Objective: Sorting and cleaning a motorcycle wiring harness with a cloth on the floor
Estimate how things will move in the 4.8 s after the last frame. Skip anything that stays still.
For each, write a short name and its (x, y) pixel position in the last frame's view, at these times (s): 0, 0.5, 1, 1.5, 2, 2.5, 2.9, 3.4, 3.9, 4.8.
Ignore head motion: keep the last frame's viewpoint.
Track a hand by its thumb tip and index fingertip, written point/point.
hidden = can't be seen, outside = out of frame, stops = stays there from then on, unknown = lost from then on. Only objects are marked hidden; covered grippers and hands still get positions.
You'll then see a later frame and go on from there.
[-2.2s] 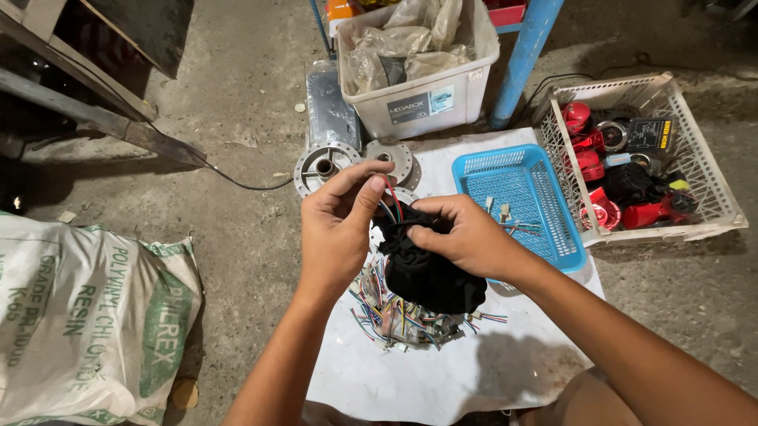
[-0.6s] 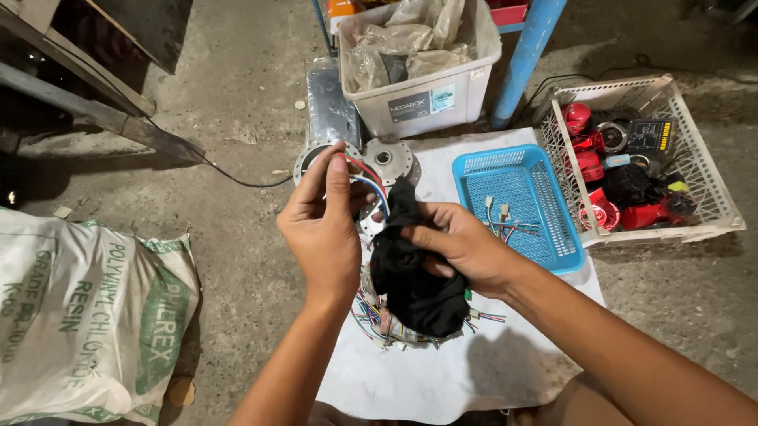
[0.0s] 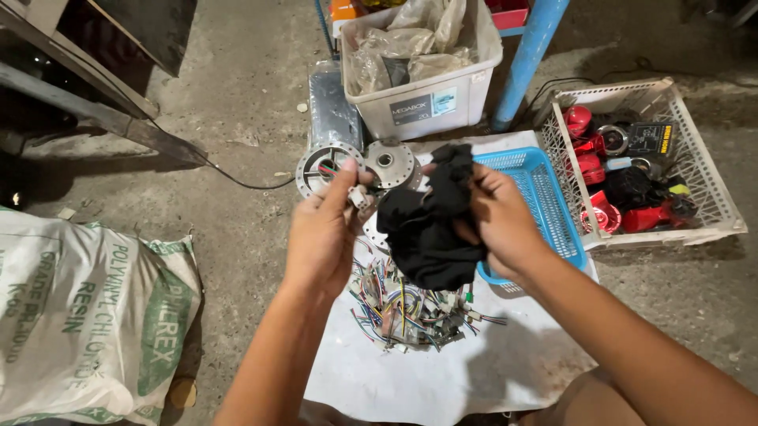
black cloth: (429, 227) (427, 237) (435, 230) (433, 233) (438, 223) (430, 232) (459, 235) (544, 237) (566, 244) (487, 229)
white connector with short colored wires: (348, 187) (362, 185) (360, 177) (400, 169) (365, 167) (360, 173) (392, 156) (475, 169) (496, 216) (497, 229)
left hand: (350, 164)/(368, 179) (374, 174)/(388, 188) (383, 172)/(394, 179) (414, 203)/(416, 186) (390, 177)/(389, 178) (381, 169)/(382, 181) (430, 172)/(430, 176) (508, 181)/(512, 187) (517, 209)/(518, 222) (453, 204)/(448, 211)
right hand: (444, 172)/(445, 183) (401, 228)/(408, 197) (450, 170)/(440, 172) (423, 212)/(423, 223) (447, 178)/(443, 203) (417, 207)/(416, 214) (443, 176)/(452, 203) (512, 214)/(531, 238) (547, 259)/(559, 264) (481, 257)/(492, 255)

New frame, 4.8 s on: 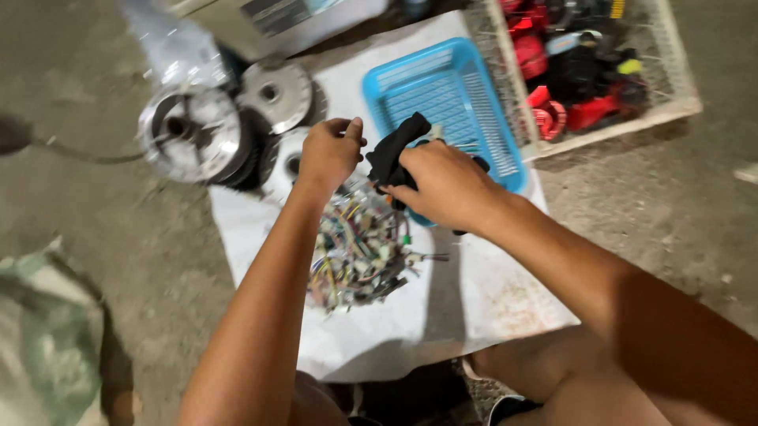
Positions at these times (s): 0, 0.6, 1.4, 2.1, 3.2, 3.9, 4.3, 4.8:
black cloth: (398, 154) (304, 187) (288, 194) (296, 180) (346, 183) (327, 204) (332, 213) (320, 237)
white connector with red, green and blue wires: hidden hidden hidden hidden (214, 173) (233, 174) (233, 193) (258, 189)
left hand: (359, 122)/(358, 130) (252, 202)/(253, 205) (282, 196)/(282, 192) (275, 204)/(270, 200) (233, 210)/(244, 184) (268, 218)/(253, 178) (263, 224)/(259, 196) (294, 221)/(294, 205)
right hand: (396, 192)/(410, 184) (322, 220)/(332, 205) (301, 229)/(310, 216) (311, 212)/(323, 199) (301, 118)/(323, 115) (300, 163)/(271, 129) (349, 26)/(321, 32) (272, 104)/(250, 95)

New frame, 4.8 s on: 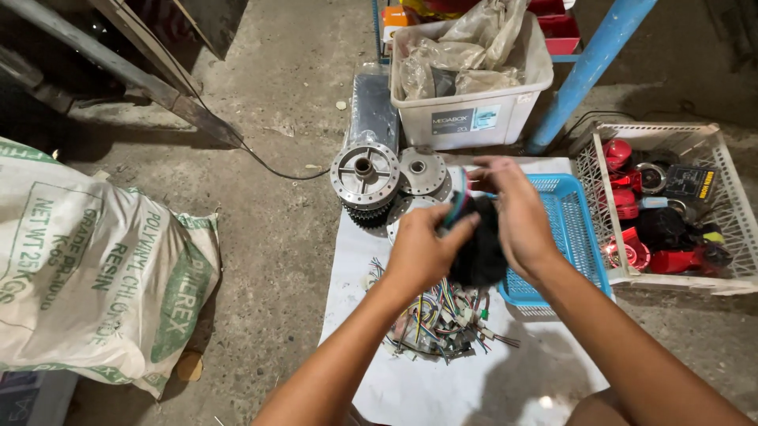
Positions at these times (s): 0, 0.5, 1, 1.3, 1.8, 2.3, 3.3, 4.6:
black cloth: (478, 246) (479, 193) (446, 220) (441, 230) (458, 229) (492, 195) (453, 235) (445, 238)
white connector with red, green and blue wires: (457, 204) (406, 166) (442, 173) (451, 169) (473, 159) (459, 205) (442, 180) (419, 180)
left hand: (475, 227)/(469, 222) (411, 187)/(417, 172) (432, 202)/(439, 168) (434, 202)/(440, 181) (438, 214)/(437, 169) (458, 210)/(449, 163) (441, 197)/(449, 196) (435, 190)/(438, 187)
right hand: (493, 162)/(474, 155) (489, 166)/(493, 153) (461, 188)/(449, 180) (448, 212)/(442, 188) (459, 202)/(455, 188) (509, 157)/(506, 153) (444, 221)/(444, 194) (459, 193)/(453, 195)

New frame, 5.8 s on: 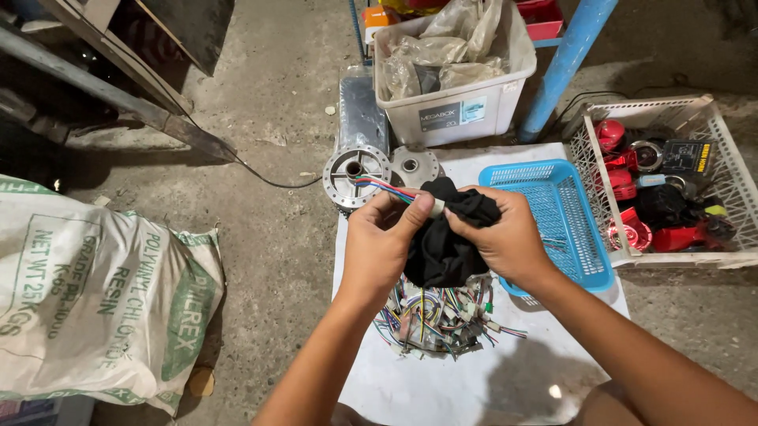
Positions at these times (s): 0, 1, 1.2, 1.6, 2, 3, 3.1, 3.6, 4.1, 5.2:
black cloth: (448, 237) (454, 218) (450, 215) (446, 229) (446, 218) (469, 216) (497, 191) (441, 251) (454, 217) (466, 213)
white connector with red, green and blue wires: (400, 194) (390, 187) (393, 190) (394, 197) (376, 188) (383, 194) (381, 195) (397, 199) (374, 193) (467, 167)
left hand: (434, 202)/(429, 195) (400, 184)/(405, 181) (426, 195)/(421, 180) (424, 207)/(429, 192) (394, 189)/(401, 175) (390, 186)/(405, 184) (392, 187)/(407, 188) (417, 195)/(429, 187) (370, 182)/(376, 160) (436, 220)/(428, 192)
right hand: (443, 218)/(450, 210) (469, 169)/(475, 191) (464, 177)/(462, 182) (437, 205)/(445, 202) (461, 189)/(462, 190) (455, 195)/(449, 178) (473, 181)/(457, 169) (428, 216)/(427, 220) (461, 180)/(468, 175) (455, 192)/(460, 182)

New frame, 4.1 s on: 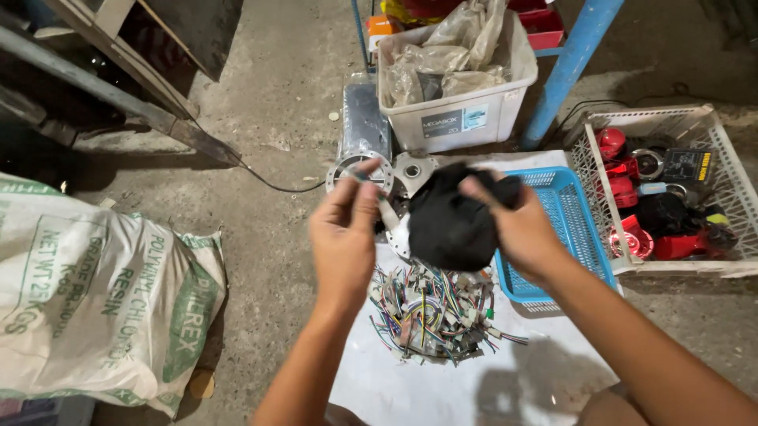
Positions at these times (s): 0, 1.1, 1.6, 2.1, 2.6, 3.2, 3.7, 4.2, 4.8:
black cloth: (455, 220) (467, 216) (483, 194) (449, 227) (524, 217) (604, 221) (615, 227) (564, 221) (480, 227)
white connector with red, green and blue wires: (377, 195) (468, 171) (453, 199) (471, 162) (541, 161) (574, 196) (539, 222) hidden hidden
left hand: (373, 184)/(378, 163) (438, 222)/(430, 195) (450, 219)/(445, 193) (424, 209)/(427, 191) (503, 202)/(508, 188) (554, 209)/(547, 205) (532, 224)/(526, 220) (433, 272)/(430, 266) (422, 326)/(419, 314)
right hand: (462, 184)/(469, 179) (456, 195)/(461, 186) (498, 163)/(502, 172) (445, 191)/(442, 191) (511, 188)/(510, 197) (593, 215)/(606, 209) (605, 216)/(622, 225) (554, 219)/(570, 218) (470, 227)/(480, 225)

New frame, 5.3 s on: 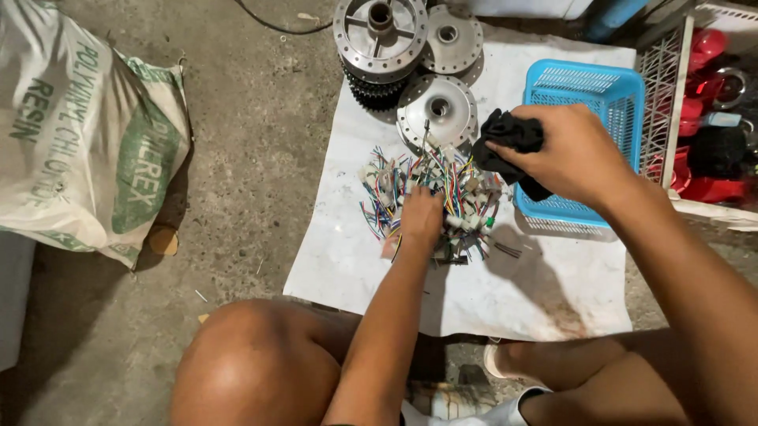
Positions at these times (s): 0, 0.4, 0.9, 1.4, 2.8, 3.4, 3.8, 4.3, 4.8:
black cloth: (509, 147) (503, 160) (512, 151) (560, 110) (612, 74) (589, 98) (661, 69) outside (621, 74)
pair of white connectors with multicolored wires: hidden hidden (461, 119) (544, 25) (503, 4) (541, 105) (609, 77) (578, 10) (494, 22)
left hand: (437, 203)/(436, 200) (446, 166)/(448, 158) (470, 82)/(462, 82) (546, 121)/(524, 105) (497, 52)/(485, 26) (553, 131)/(569, 83) (584, 126)/(606, 77) (553, 77)/(541, 45) (465, 81)/(451, 2)
right hand: (499, 149)/(506, 144) (487, 175)/(495, 147) (495, 172)/(500, 136) (545, 79)/(557, 72) (638, 13)/(637, 18) (597, 34)/(589, 104) outside/(678, 19) outside (615, 46)/(624, 59)

